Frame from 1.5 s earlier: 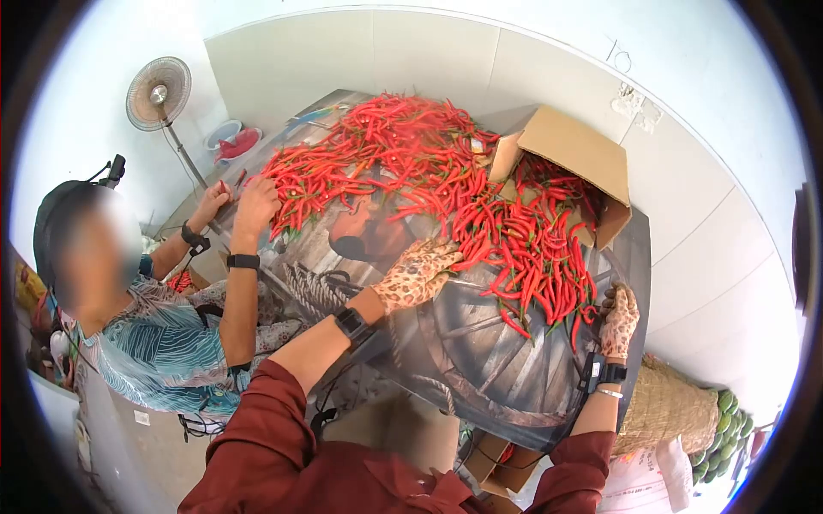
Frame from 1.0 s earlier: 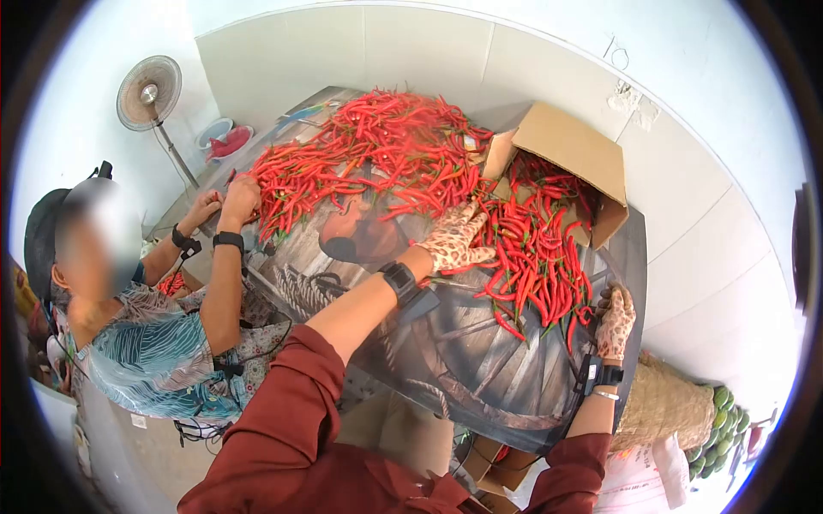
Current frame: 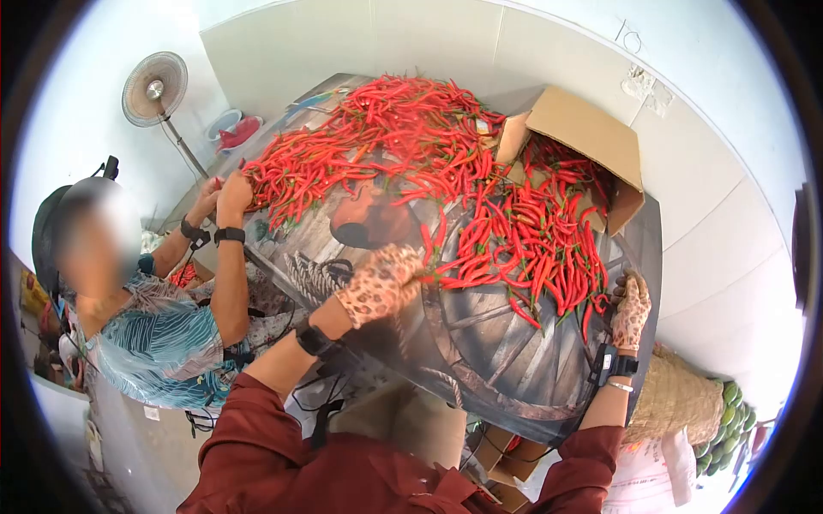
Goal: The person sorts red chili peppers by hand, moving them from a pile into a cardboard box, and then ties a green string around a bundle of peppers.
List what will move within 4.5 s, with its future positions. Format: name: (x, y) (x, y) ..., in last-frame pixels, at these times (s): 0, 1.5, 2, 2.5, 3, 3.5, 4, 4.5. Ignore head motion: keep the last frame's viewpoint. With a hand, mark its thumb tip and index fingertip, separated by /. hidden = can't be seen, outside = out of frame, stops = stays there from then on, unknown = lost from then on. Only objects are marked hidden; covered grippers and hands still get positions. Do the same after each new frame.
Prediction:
bunch of red chili peppers: hidden hidden (420, 189) (405, 209) (416, 207) (410, 214) (427, 196) (420, 203)
left hand: (414, 280)/(419, 268) (437, 193)/(443, 168) (425, 201)/(423, 180) (406, 223)/(395, 207) (418, 217)/(414, 198) (407, 227)/(403, 199) (434, 178)/(424, 166) (429, 193)/(421, 172)

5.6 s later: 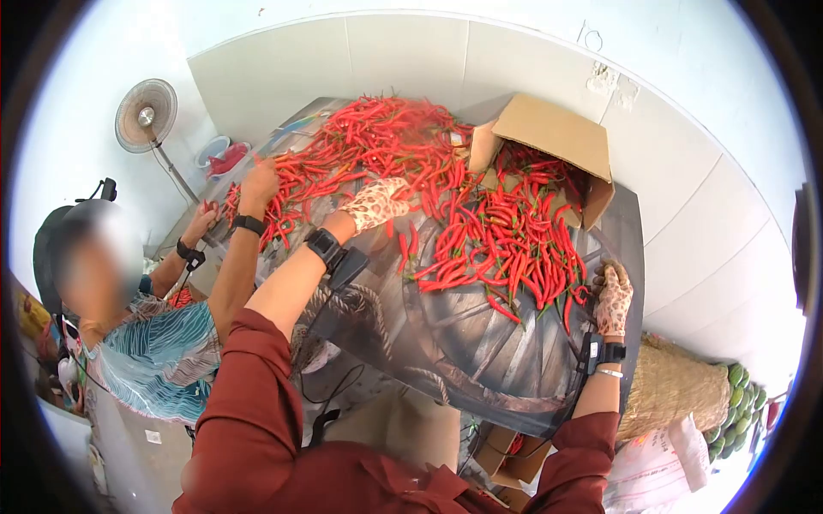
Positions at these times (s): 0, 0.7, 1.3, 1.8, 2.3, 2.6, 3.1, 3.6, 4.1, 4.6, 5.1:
bunch of red chili peppers: (401, 203) (411, 252) (409, 216) (408, 218) (421, 212) (432, 213) (415, 217) (402, 212) (426, 231) (426, 232) (435, 214)
left hand: (404, 210)/(402, 187) (401, 265)/(419, 247) (418, 215)/(402, 191) (419, 218)/(406, 202) (431, 212)/(426, 187) (429, 222)/(437, 205) (424, 222)/(420, 205) (420, 207)/(411, 190) (424, 245)/(434, 223) (428, 243)/(422, 226) (456, 218)/(441, 200)
right hand: (609, 267)/(603, 261) (607, 267)/(602, 260) (608, 267)/(603, 259) (608, 267)/(605, 259) (608, 267)/(603, 260) (607, 267)/(603, 260) (607, 267)/(603, 260) (609, 267)/(605, 259) (607, 266)/(603, 259) (607, 268)/(604, 261) (587, 256)/(584, 243)

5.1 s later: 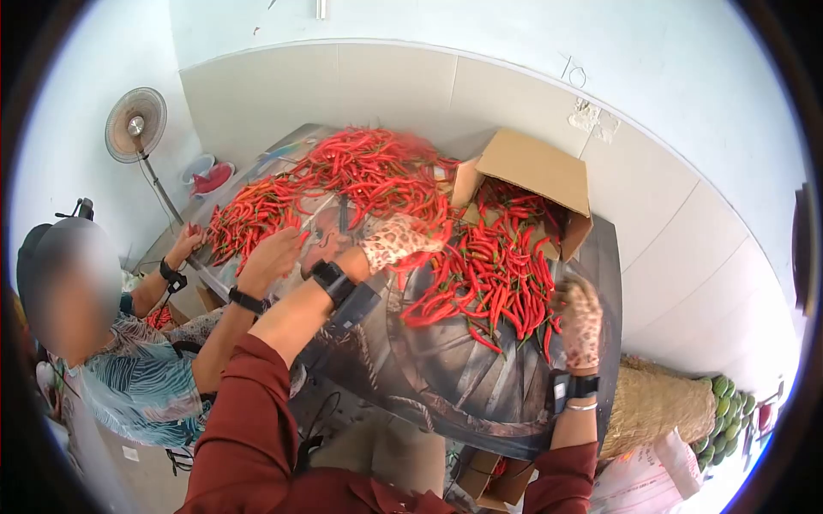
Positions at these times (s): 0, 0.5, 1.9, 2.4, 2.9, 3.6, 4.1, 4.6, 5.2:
bunch of red chili peppers: (419, 251) (482, 269) (490, 285) (501, 284) (548, 276) (604, 289) (611, 321) stops
bunch of red chili peppers: hidden hidden hidden hidden hidden (414, 305) (378, 306) (394, 320) (357, 311)
left hand: (440, 256)/(425, 236) (488, 285)/(487, 264) (512, 275)/(493, 233) (475, 272)/(454, 232) (439, 359)/(428, 329) (396, 316)/(399, 291) (361, 313)/(370, 271) (391, 333)/(399, 319) (369, 303)/(355, 294)
right hand: (565, 290)/(562, 278) (494, 269)/(482, 257) (491, 274)/(478, 263) (512, 263)/(496, 264) (559, 252)/(546, 253) (623, 275)/(605, 271) (629, 310)/(615, 306) (624, 307)/(609, 301) (623, 306)/(610, 301)

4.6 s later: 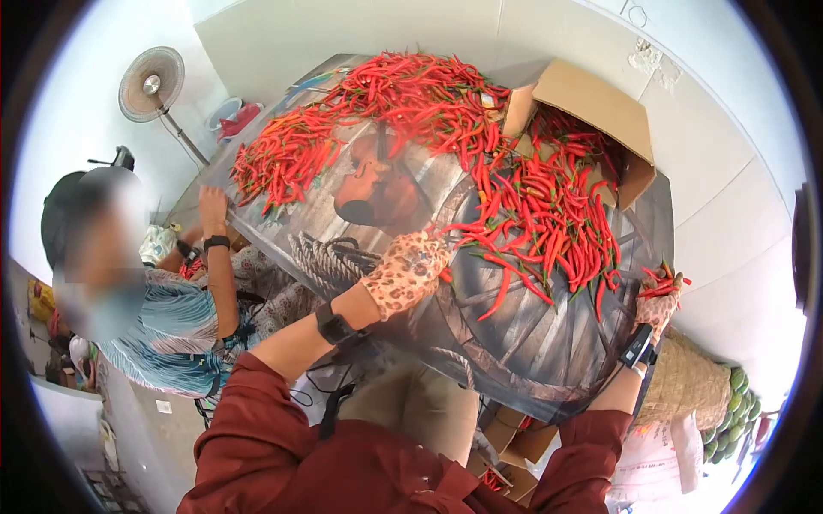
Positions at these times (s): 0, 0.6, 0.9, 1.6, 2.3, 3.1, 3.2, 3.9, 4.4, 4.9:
bunch of red chili peppers: (662, 283) (660, 281) (660, 281) (660, 280) (657, 278) (658, 279) (658, 279) (658, 277) (657, 277) (608, 257)
bunch of red chili peppers: (440, 261) (397, 249) (407, 250) (469, 223) (442, 200) (474, 204) (472, 205) (447, 220) (455, 221) (494, 204)
left hand: (436, 275)/(445, 260) (411, 240)/(396, 229) (410, 261)/(403, 241) (478, 236)/(466, 213) (453, 207)/(441, 200) (484, 217)/(471, 189) (482, 215)/(471, 193) (446, 242)/(441, 206) (453, 241)/(450, 210) (500, 222)/(493, 208)
right hand: (679, 273)/(665, 263) (677, 272)/(666, 263) (678, 271)/(667, 262) (679, 273)/(666, 263) (675, 271)/(665, 261) (678, 269)/(666, 260) (678, 269)/(666, 259) (676, 268)/(663, 258) (675, 269)/(663, 259) (623, 236)/(604, 232)

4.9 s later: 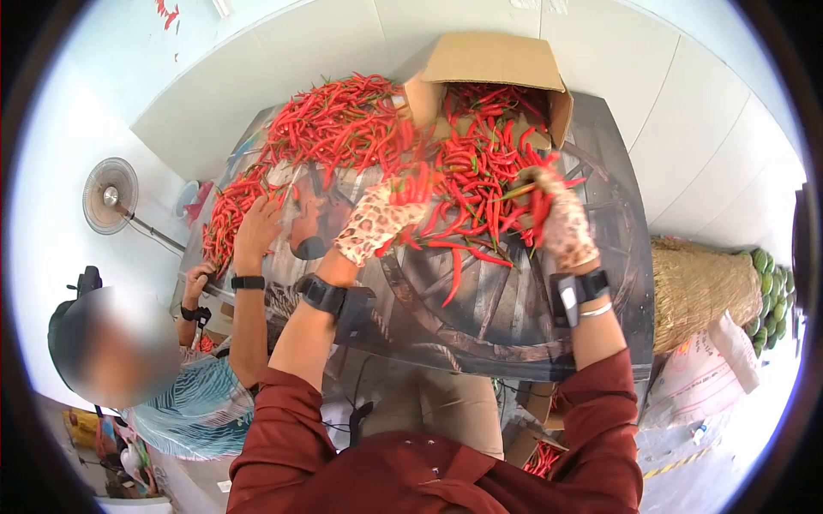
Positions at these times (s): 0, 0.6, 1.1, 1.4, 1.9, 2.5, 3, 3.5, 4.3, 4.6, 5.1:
bunch of red chili peppers: (540, 199) (480, 211) (486, 216) (489, 210) (497, 213) (560, 219) (635, 433) (600, 401) hidden hidden hidden
bunch of red chili peppers: (411, 195) (458, 204) (475, 211) (484, 207) (493, 213) (560, 219) (635, 433) (600, 401) hidden hidden hidden
left hand: (420, 209)/(414, 199) (466, 220)/(453, 190) (468, 227)/(464, 197) (478, 225)/(474, 190) (487, 238)/(478, 192) (418, 299)/(414, 271) (424, 309)/(426, 289) (429, 312)/(431, 295) (427, 310)/(431, 294) (421, 312)/(429, 298) (418, 312)/(429, 298)
right hand: (545, 172)/(526, 176) (464, 210)/(456, 188) (473, 207)/(462, 195) (477, 209)/(467, 191) (482, 212)/(474, 201) (571, 205)/(566, 192) (648, 429)/(654, 415) (590, 395)/(599, 394) (686, 388)/(672, 390) (712, 365)/(696, 362) (764, 315)/(778, 295)

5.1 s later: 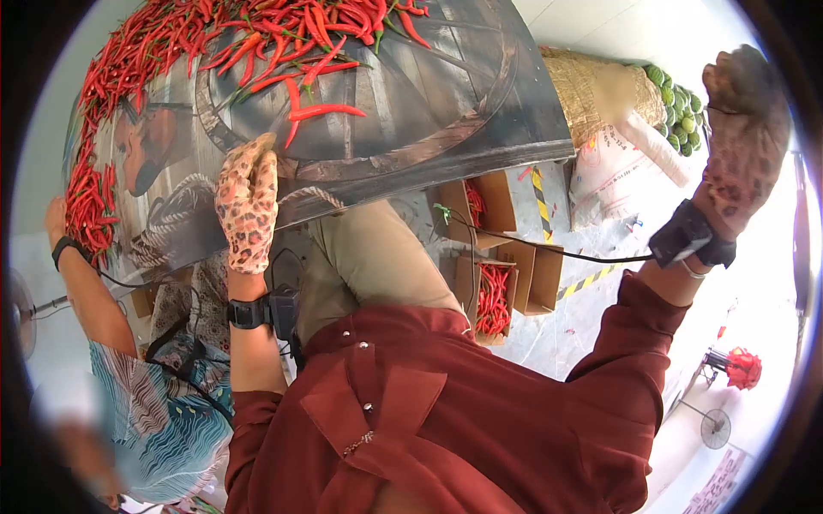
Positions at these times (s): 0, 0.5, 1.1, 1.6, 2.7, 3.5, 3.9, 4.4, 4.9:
green string: (444, 212) (444, 212) (474, 222) (467, 203) (456, 219) (443, 230) (454, 233) (451, 203) (449, 194)
left hand: (265, 166)/(268, 142) (405, 258)/(409, 221) (473, 229)/(476, 208) (476, 229)/(472, 215) (449, 235)/(458, 214) (440, 260)/(428, 248) (427, 256)/(436, 244) (438, 249)/(437, 250) (428, 235)/(436, 233)

